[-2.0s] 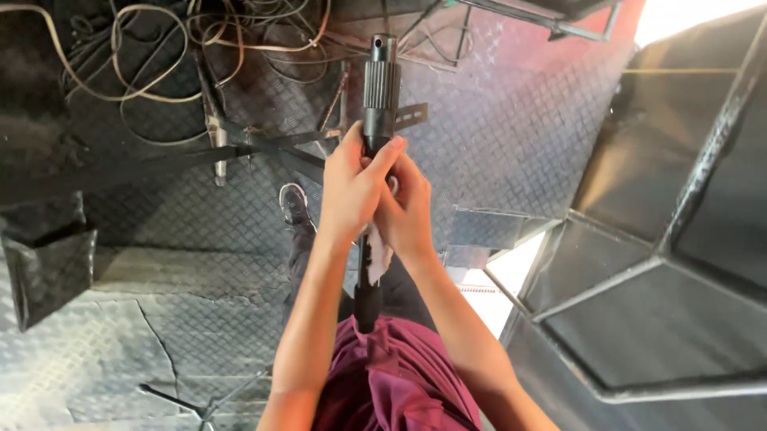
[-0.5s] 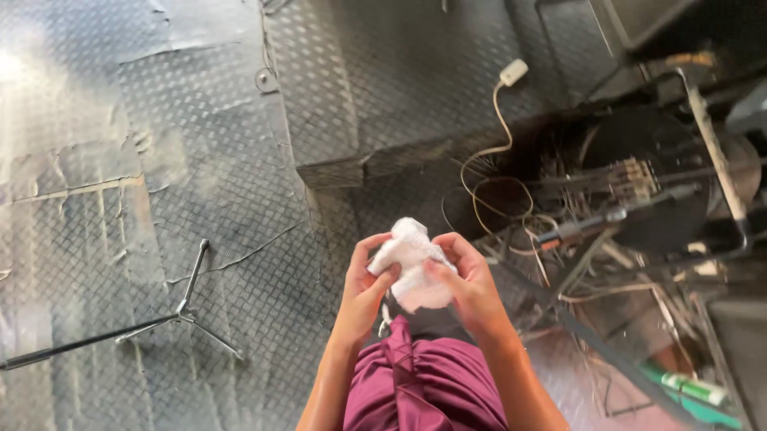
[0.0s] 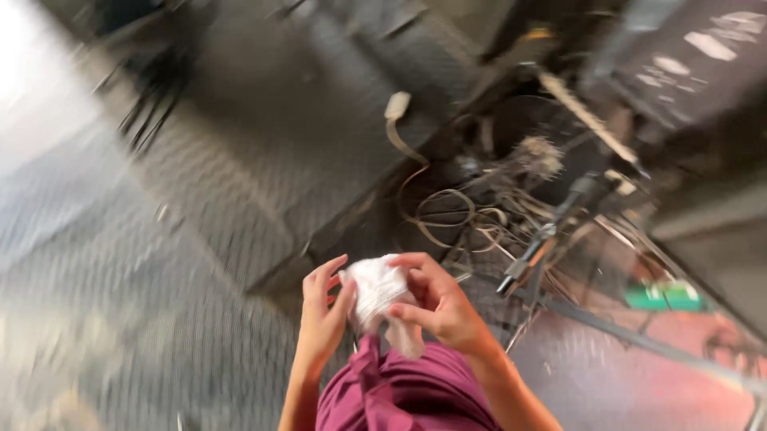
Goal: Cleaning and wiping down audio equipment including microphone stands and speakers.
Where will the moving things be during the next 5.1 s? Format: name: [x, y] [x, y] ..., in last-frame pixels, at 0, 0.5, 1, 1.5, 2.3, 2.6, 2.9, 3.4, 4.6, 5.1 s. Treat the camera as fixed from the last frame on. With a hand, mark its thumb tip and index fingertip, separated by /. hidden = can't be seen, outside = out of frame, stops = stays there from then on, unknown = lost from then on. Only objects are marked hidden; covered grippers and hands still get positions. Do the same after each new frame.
white cleaning cloth: [381, 297] [413, 215] [351, 145] [342, 117] [465, 94] [473, 80] [494, 52] [603, 12] [719, 26] [705, 37]
left hand: [353, 288]/[346, 261] [391, 212]/[401, 222] [336, 140]/[341, 135] [332, 109]/[337, 110] [456, 74]/[458, 84] [465, 64]/[465, 80] [482, 25]/[482, 39] [507, 43]/[506, 55] outside outside
right hand: [395, 315]/[390, 265] [418, 204]/[431, 171] [352, 130]/[358, 127] [341, 110]/[347, 117] [481, 78]/[479, 94] [495, 59]/[489, 74] [513, 49]/[504, 63] [616, 7]/[611, 9] [742, 14]/[717, 37] [728, 25]/[705, 49]

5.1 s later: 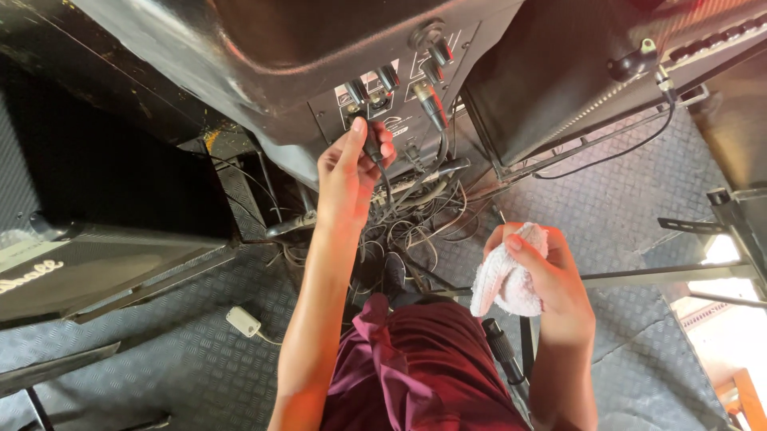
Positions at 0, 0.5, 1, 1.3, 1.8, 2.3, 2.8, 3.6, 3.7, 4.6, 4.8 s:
white cleaning cloth: [508, 273] [538, 230] [587, 109] [505, 208] [500, 228] [589, 98] outside outside outside outside outside
left hand: [359, 118]/[382, 126] [345, 166]/[366, 175] [266, 182]/[279, 177] [357, 136]/[388, 148] [364, 127]/[390, 140] [287, 174]/[277, 155] [242, 77]/[198, 15] [249, 74]/[190, 5] [249, 74]/[193, 4] [264, 70]/outside [281, 75]/[225, 6]
right hand: [508, 240]/[520, 273] [591, 156]/[551, 173] [623, 116]/[692, 43] [505, 189]/[523, 163] [502, 212]/[510, 205] [612, 102]/[672, 38] outside [323, 75]/outside outside [316, 54]/[267, 20] outside

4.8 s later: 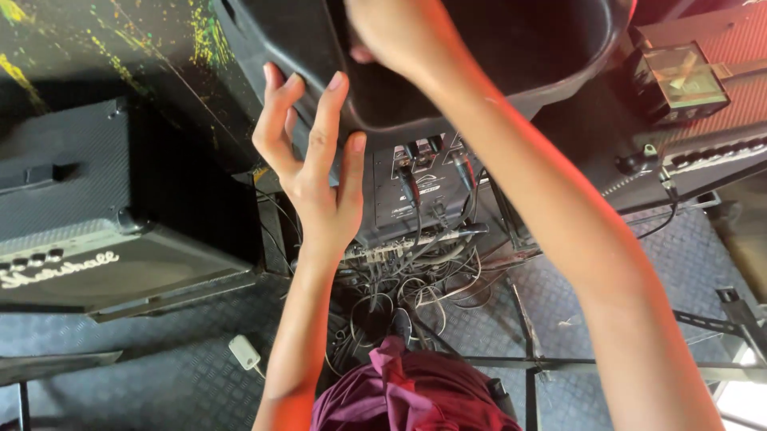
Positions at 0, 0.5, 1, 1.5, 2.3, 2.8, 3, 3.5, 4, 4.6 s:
white cleaning cloth: [415, 76] [411, 61] [408, 50] [407, 86] [506, 100] [412, 148] [425, 159] [278, 132] [320, 105] outside
left hand: [361, 130]/[344, 87] [359, 131]/[346, 88] [362, 134]/[348, 90] [362, 135]/[347, 95] [358, 136]/[339, 99] [261, 248]/[275, 229] [247, 289]/[268, 283] [223, 302]/[239, 296] [265, 252]/[280, 248] [419, 59]/[400, 9]
right hand: outside/[355, 44] outside/[351, 1] [406, 33]/[409, 33] [386, 75]/[379, 67] [491, 54]/[503, 68] [318, 140]/[325, 130] [310, 135]/[317, 129] [311, 124]/[275, 97] [344, 117]/[301, 82] outside

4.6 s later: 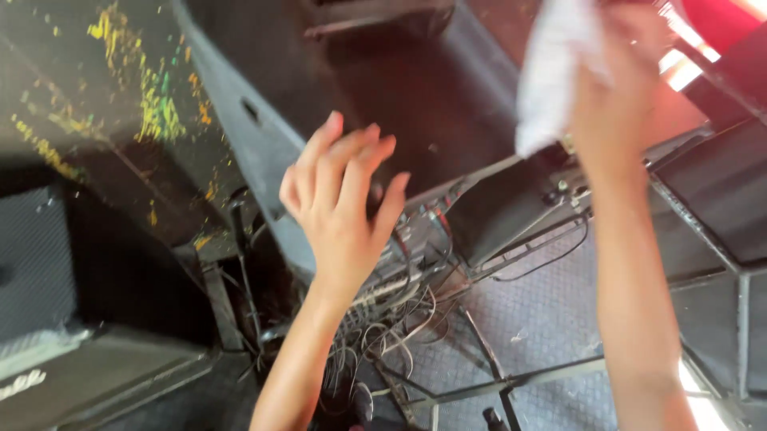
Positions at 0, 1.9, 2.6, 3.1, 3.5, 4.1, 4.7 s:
white cleaning cloth: [556, 69] [427, 168] [423, 130] [356, 247] [291, 361] outside [227, 417]
right hand: [578, 67]/[583, 22] [405, 174]/[406, 173] [441, 157]/[415, 121] unknown

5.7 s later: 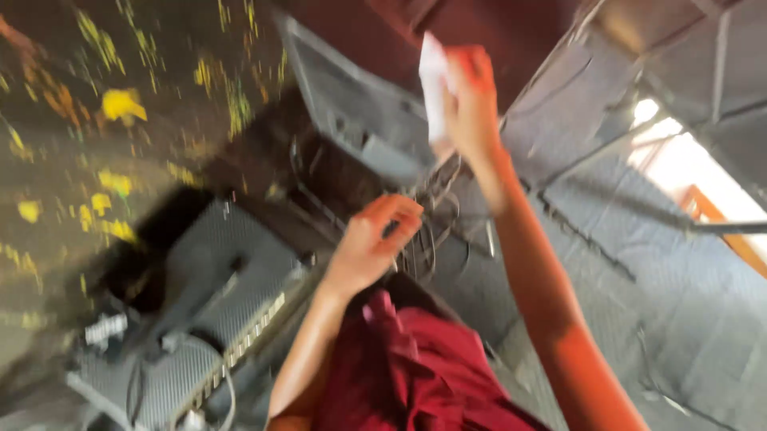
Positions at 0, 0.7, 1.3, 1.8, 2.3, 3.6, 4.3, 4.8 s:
white cleaning cloth: [436, 93] [431, 89] [490, 123] [434, 50] [440, 32] outside outside outside
left hand: [411, 226]/[413, 210] [337, 286]/[328, 276] [406, 134]/[409, 130] [403, 33]/[399, 47] [382, 63]/[387, 71] [384, 50]/outside [384, 63]/outside [383, 51]/outside
right hand: [447, 84]/[440, 59] [441, 78]/[436, 49] [486, 109]/[491, 101] [433, 49]/[432, 27] [431, 31]/[432, 14] outside outside outside

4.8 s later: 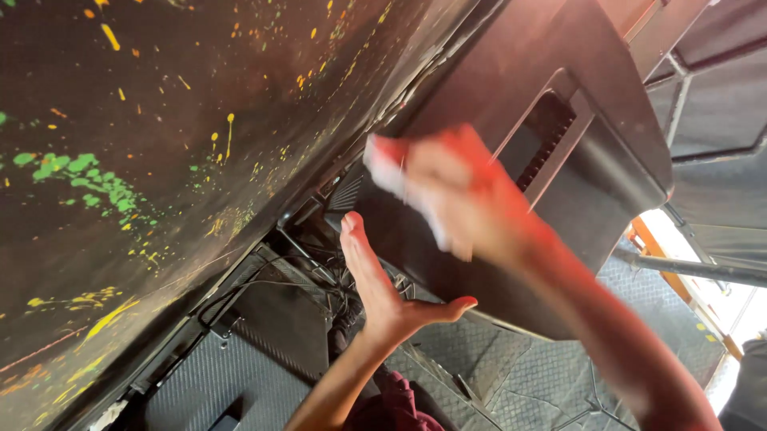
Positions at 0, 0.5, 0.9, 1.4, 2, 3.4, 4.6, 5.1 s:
white cleaning cloth: [405, 182] [415, 160] [398, 206] [436, 315] [449, 325] [563, 206] [499, 89] [490, 74]
left hand: [471, 294]/[360, 229] [470, 292]/[360, 225] [458, 285]/[357, 235] [456, 333]/[362, 241] [428, 293]/[380, 243] [527, 247]/[506, 191] [513, 249]/[481, 204] [519, 246]/[472, 201]
right hand: [389, 177]/[430, 192] [412, 180]/[397, 153] [387, 195]/[373, 187] [444, 325]/[425, 294] [451, 331]/[444, 306] [558, 202]/[563, 191] [480, 99]/[504, 133] [500, 94]/[480, 98]

